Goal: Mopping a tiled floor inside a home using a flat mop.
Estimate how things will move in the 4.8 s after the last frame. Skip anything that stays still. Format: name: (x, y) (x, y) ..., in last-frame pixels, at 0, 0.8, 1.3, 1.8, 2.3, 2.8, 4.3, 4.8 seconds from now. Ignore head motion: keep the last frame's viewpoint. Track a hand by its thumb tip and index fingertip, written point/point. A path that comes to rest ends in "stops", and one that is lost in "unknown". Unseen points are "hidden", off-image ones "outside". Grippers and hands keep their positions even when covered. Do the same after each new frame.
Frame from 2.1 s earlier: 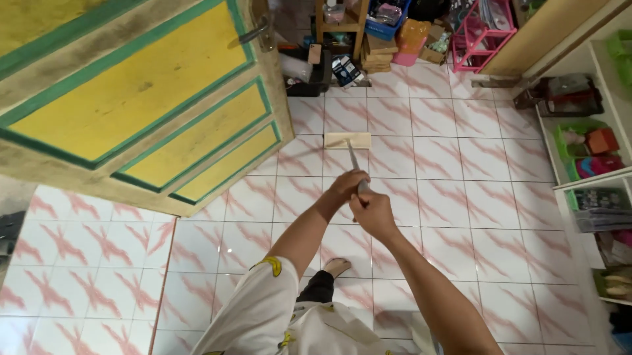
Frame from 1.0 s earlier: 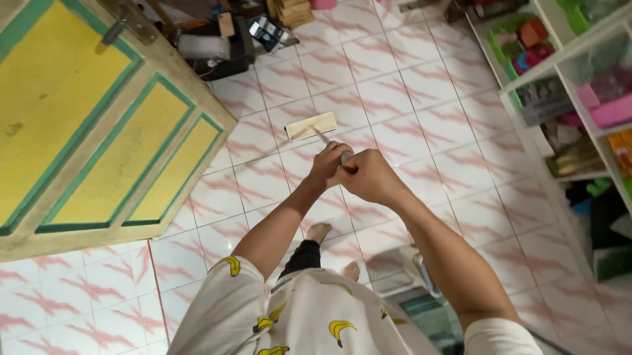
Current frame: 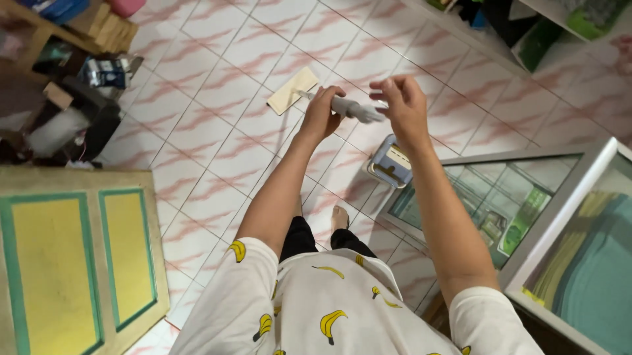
flat mop with metal pole: (314, 98) (409, 70) (395, 49) (387, 55) (363, 58) (323, 87) outside outside
blue-grey mop bucket: (392, 163) (392, 163) (392, 163) (392, 163) (390, 167) (374, 181) (304, 327) outside
left hand: (341, 110)/(343, 95) (423, 72)/(412, 64) (403, 54)/(396, 48) (393, 62)/(387, 54) (372, 66)/(366, 58) (336, 93)/(329, 87) outside outside
right hand: (386, 82)/(382, 83) (407, 163)/(407, 164) (364, 164)/(366, 163) (361, 158)/(369, 153) (393, 159)/(389, 162) (377, 185)/(376, 188) outside outside

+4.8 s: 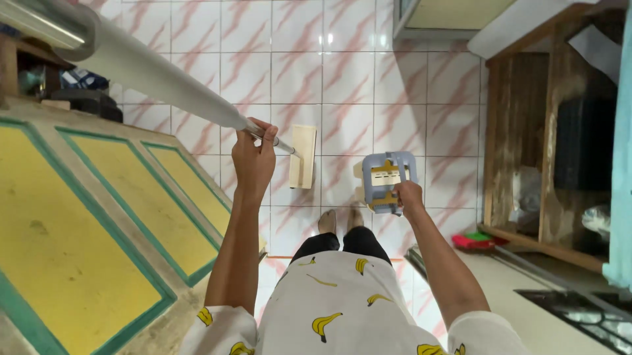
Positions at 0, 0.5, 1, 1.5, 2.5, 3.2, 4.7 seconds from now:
flat mop with metal pole: (255, 129) (281, 154) (290, 252) outside outside outside outside
blue-grey mop bucket: (388, 180) (388, 218) (386, 249) (381, 296) (417, 347) (438, 314) (449, 323)
left hand: (274, 126)/(264, 126) (301, 153)/(289, 150) (309, 251)/(296, 245) outside outside outside outside
right hand: (394, 188)/(398, 189) (393, 226)/(395, 227) (389, 256)/(392, 257) (390, 304)/(391, 303) (429, 354)/(426, 348) (446, 320)/(443, 315) outside

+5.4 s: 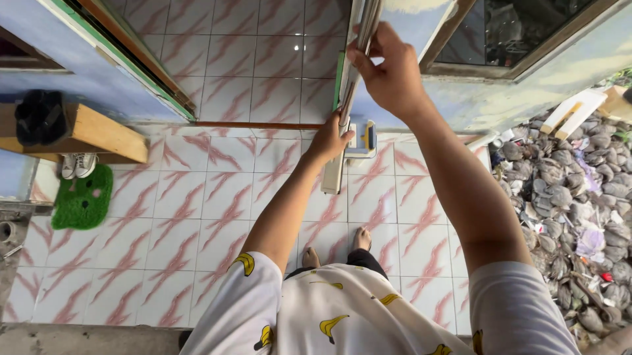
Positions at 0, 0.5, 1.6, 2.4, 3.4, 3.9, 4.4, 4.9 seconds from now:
flat mop with metal pole: (349, 99) (385, 88) (423, 83) (432, 60) (410, 66) (432, 46) (442, 44) (440, 50)
left hand: (353, 131)/(344, 111) (399, 94)/(391, 84) (397, 111)/(395, 96) (422, 83)/(425, 70) (405, 85)/(404, 78) (430, 68)/(427, 54) (435, 65)/(430, 62) (435, 68)/(434, 55)
right hand: (353, 55)/(360, 33) (370, 117)/(378, 84) (448, 51)/(456, 38) (436, 36)/(445, 32) (415, 28)/(424, 25) outside/(455, 3) outside outside

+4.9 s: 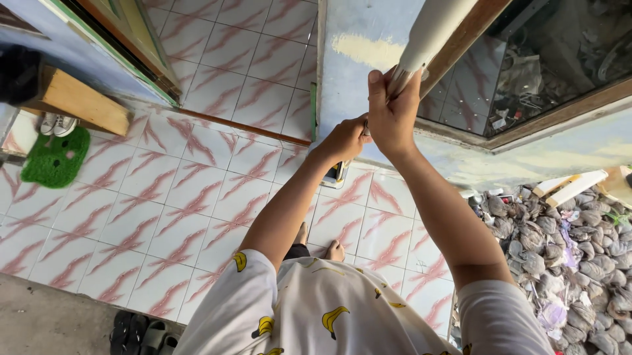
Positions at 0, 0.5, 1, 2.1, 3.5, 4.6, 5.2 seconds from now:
flat mop with metal pole: (367, 128) (374, 124) (389, 121) (375, 131) (371, 123) (370, 125) (357, 142)
left hand: (373, 138)/(376, 124) (376, 132)/(376, 122) (388, 136)/(389, 128) (370, 139)/(375, 129) (372, 121)/(377, 103) (384, 141)/(374, 112) (363, 152)/(361, 124)
right hand: (375, 72)/(391, 74) (389, 73)/(407, 56) (412, 79)/(424, 71) (382, 96)/(402, 85) (366, 99)/(383, 100) (380, 108)/(380, 99) (359, 129)/(362, 122)

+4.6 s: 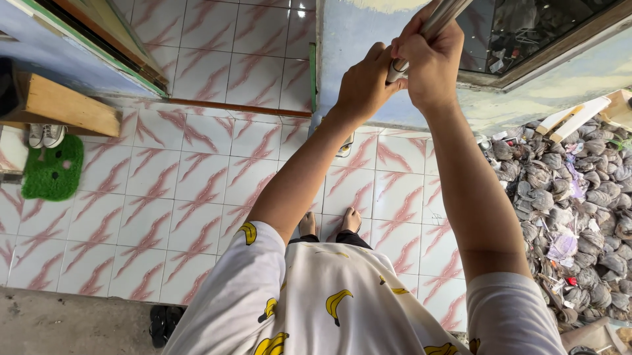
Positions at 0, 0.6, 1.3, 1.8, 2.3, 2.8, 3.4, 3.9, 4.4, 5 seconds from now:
flat mop with metal pole: (397, 69) (377, 95) (387, 68) (417, 40) (411, 46) (399, 77) (414, 58) (382, 95) (405, 69) (420, 50)
left hand: (408, 87)/(396, 56) (382, 105)/(377, 75) (376, 92)/(377, 80) (420, 56)/(414, 36) (391, 74)/(393, 68) (381, 114)/(378, 93) (400, 83)/(391, 81) (376, 110)/(370, 105) (399, 88)/(392, 82) (408, 75)/(400, 76)
right hand: (411, 45)/(412, 33) (379, 79)/(382, 71) (376, 60)/(386, 57) outside (401, 33)/(411, 32) (436, 17)/outside (441, 29)/(454, 13) (393, 83)/(402, 73) (421, 47)/(436, 30) (434, 30)/(452, 12)

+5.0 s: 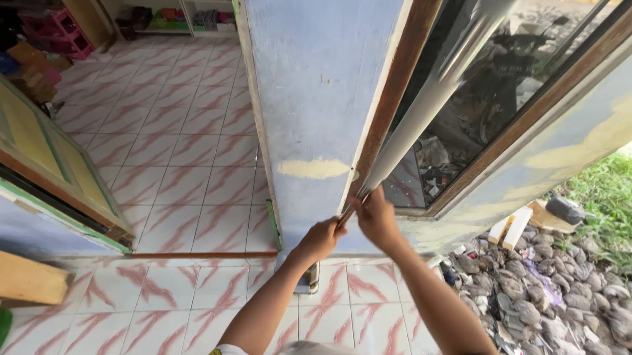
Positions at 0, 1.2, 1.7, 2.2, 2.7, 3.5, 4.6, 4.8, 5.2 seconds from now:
flat mop with metal pole: (349, 212) (348, 217) (343, 230) (329, 228) (314, 232) (318, 226) (331, 207) (329, 204) (325, 204)
left hand: (346, 229)/(340, 230) (347, 231)/(340, 232) (344, 245)/(337, 234) (331, 236)/(329, 235) (317, 239)/(314, 237) (318, 237)/(315, 233) (327, 226)/(325, 213) (325, 223)/(323, 211) (318, 224)/(315, 212)
right hand: (352, 201)/(362, 188) (350, 199)/(363, 192) (349, 210)/(358, 198) (335, 229)/(344, 211) (318, 257)/(322, 244) (315, 248)/(316, 237) (315, 267)/(318, 259) stops

